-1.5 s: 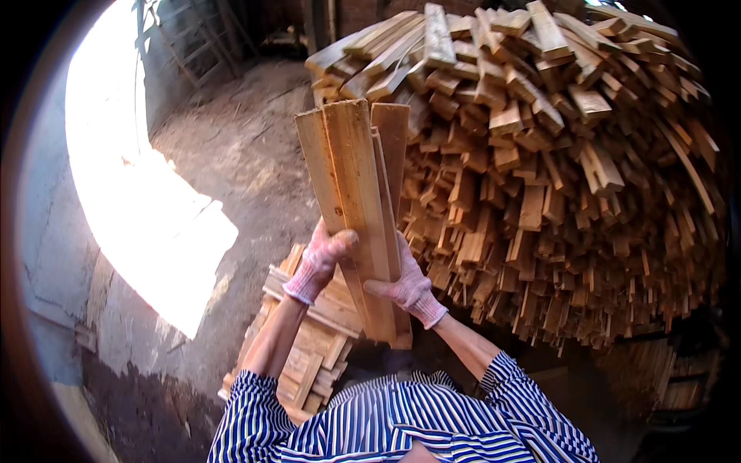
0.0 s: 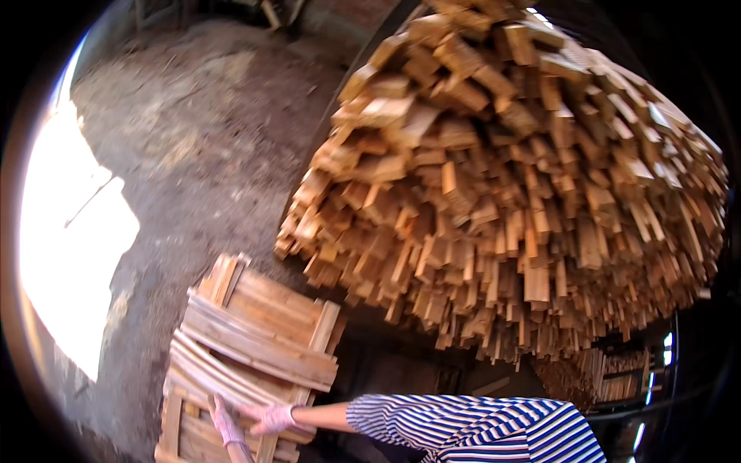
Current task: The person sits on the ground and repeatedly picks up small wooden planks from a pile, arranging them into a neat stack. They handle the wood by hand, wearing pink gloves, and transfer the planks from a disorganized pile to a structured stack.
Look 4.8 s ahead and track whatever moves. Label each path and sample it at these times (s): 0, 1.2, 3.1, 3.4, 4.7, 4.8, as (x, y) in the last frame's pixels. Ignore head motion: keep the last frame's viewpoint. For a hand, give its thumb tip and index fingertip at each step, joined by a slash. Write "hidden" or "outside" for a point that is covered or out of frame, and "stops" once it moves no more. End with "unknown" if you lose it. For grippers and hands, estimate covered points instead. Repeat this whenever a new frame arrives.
bundle of light wooden planks: hidden hidden (669, 144) (625, 192) (228, 381) (234, 368)
left hand: (215, 396)/(210, 395) (583, 66)/(555, 28) (678, 144)/(658, 139) (593, 347)/(574, 230) (226, 378)/(233, 375) (224, 361)/(234, 358)
right hand: (254, 434)/(236, 405) (615, 104)/(620, 99) (682, 144)/(656, 133) (654, 233)/(614, 203) (240, 405)/(238, 350) (239, 388)/(241, 338)

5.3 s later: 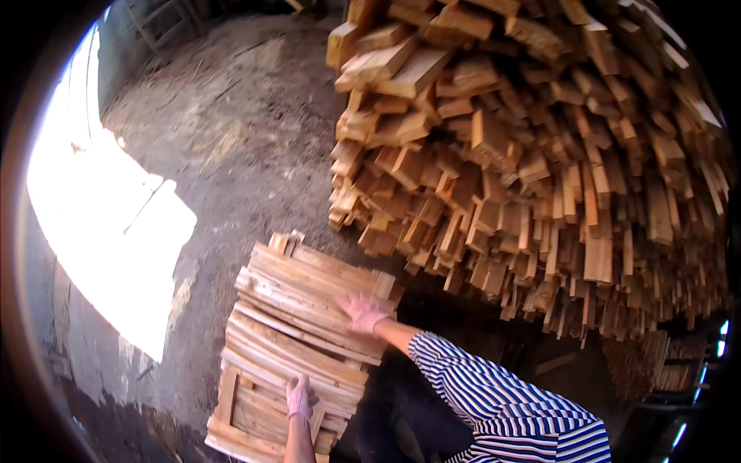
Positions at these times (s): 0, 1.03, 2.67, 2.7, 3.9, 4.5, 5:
bundle of brown wooden planks: hidden hidden (602, 98) (589, 92) (544, 163) (213, 461) (263, 455)

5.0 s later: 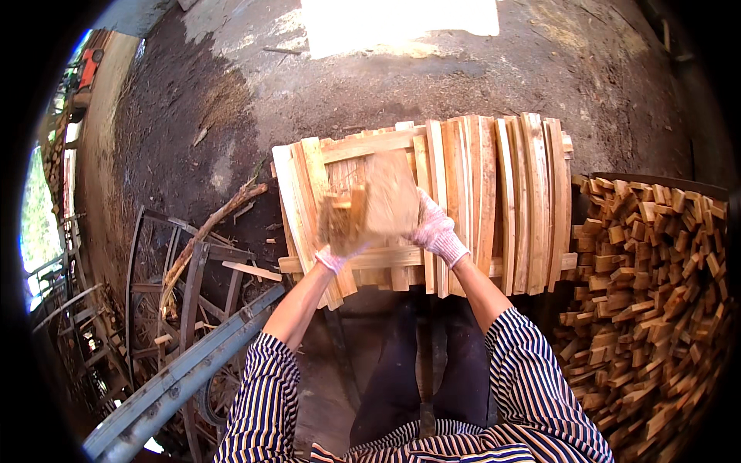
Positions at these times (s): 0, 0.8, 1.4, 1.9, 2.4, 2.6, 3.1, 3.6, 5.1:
bundle of brown wooden planks: (370, 208) (544, 213) (555, 205) stops
pale narrow planks: (296, 220) (296, 220) (296, 220) (330, 210) (348, 208) (348, 208) (322, 210) (334, 204) (311, 198)
orange-toned planks: (317, 191) (317, 191) (317, 191) (364, 205) (405, 198) (431, 192) (428, 190) (429, 190) (427, 184)
left hand: (368, 216)/(371, 198) (489, 209)/(455, 190) (465, 209)/(441, 189) (329, 200)/(321, 197) (354, 207)/(339, 202) (346, 205)/(336, 199) (325, 206)/(310, 196) (342, 194)/(324, 194) (316, 187)/(312, 185)
right hand: (387, 229)/(400, 189) (537, 235)/(563, 220) (541, 244)/(574, 226) (351, 209)/(377, 188) (380, 214)/(414, 188) (410, 201)/(443, 181) (407, 199)/(439, 179) (408, 198)/(439, 177) (408, 201)/(417, 173)

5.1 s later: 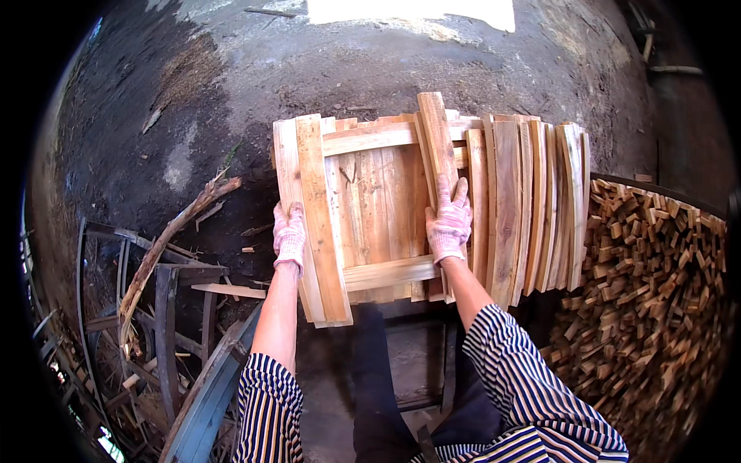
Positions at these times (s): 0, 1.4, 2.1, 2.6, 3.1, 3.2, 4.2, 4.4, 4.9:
pinkish flat plank: hidden (482, 215) (422, 201) (365, 212) stops
speckled tan plank: hidden hidden (474, 205) (480, 205) (474, 210) (457, 210) (389, 209) stops
whitish wooden plank: hidden hidden hidden hidden hidden (485, 199) (509, 209) (519, 210) (405, 201)
left hand: (298, 202)/(285, 199) (285, 201)/(276, 202) (280, 207)/(272, 209) (287, 205)/(277, 205) (286, 204)/(273, 204) (286, 206)/(273, 206) (276, 209)/(264, 210) (279, 204)/(265, 204) (283, 203)/(270, 205)
right hand: (430, 210)/(445, 175) (463, 250)/(489, 211) (411, 218)/(430, 188) (462, 209)/(482, 180) (453, 222)/(473, 190) (445, 226)/(460, 194) (496, 225)/(518, 195) (509, 222)/(524, 192) (393, 206)/(411, 180)

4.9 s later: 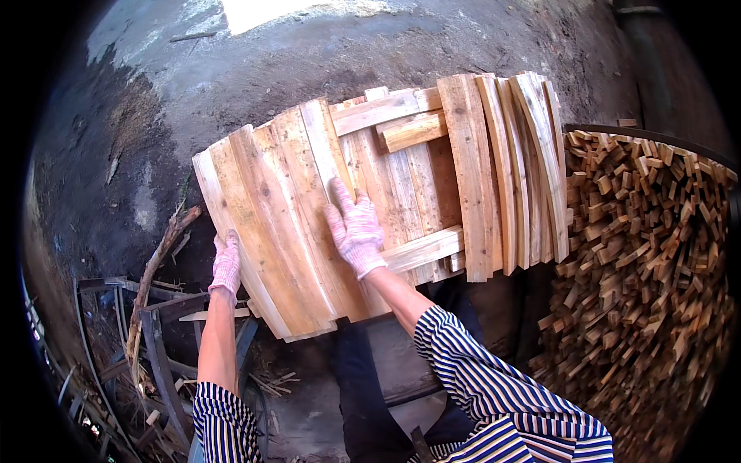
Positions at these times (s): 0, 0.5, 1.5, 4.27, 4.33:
brown flat plank: (471, 176) (475, 174) (390, 194) (377, 206) (377, 206)
pair of thin light planks: hidden hidden hidden (406, 346) (389, 354)
left hand: (230, 229)/(223, 231) (230, 230)/(224, 232) (255, 209)/(244, 211) (270, 246)/(238, 240) (269, 248)/(238, 242)
right hand: (328, 210)/(343, 178) (465, 187)/(495, 159) (398, 199)/(396, 192) (400, 352)/(402, 338) (381, 359)/(383, 347)

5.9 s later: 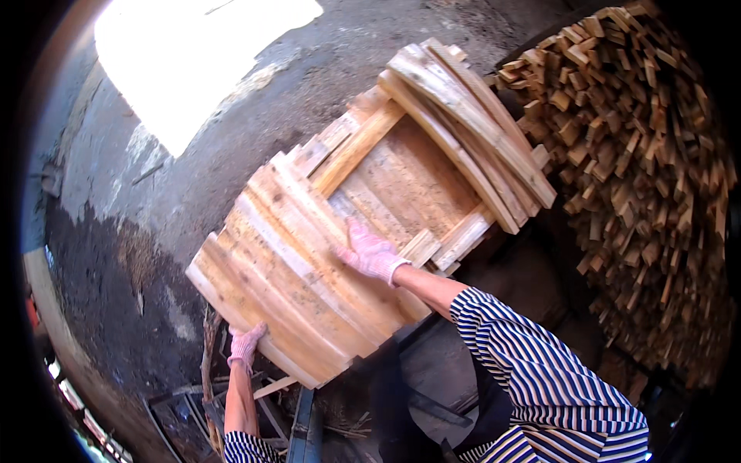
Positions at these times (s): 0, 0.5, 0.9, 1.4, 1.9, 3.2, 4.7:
pale knotted plank: (469, 122) (468, 107) (461, 112) (352, 219) (361, 226) (361, 226) hidden
narrow tan plank: hidden hidden hidden (454, 149) (429, 163) (386, 183) (403, 192)
left hand: (265, 325)/(243, 319) (350, 252)/(280, 241) (349, 253)/(280, 244) (354, 252)/(285, 235) (352, 259)/(281, 240) (352, 258)/(281, 240) (340, 267)/(279, 244)
right hand: (335, 250)/(353, 220) (471, 127)/(473, 100) (464, 142)/(462, 108) (356, 227)/(358, 198) (429, 179)/(424, 158) (399, 204)/(389, 175) (444, 155)/(452, 134)

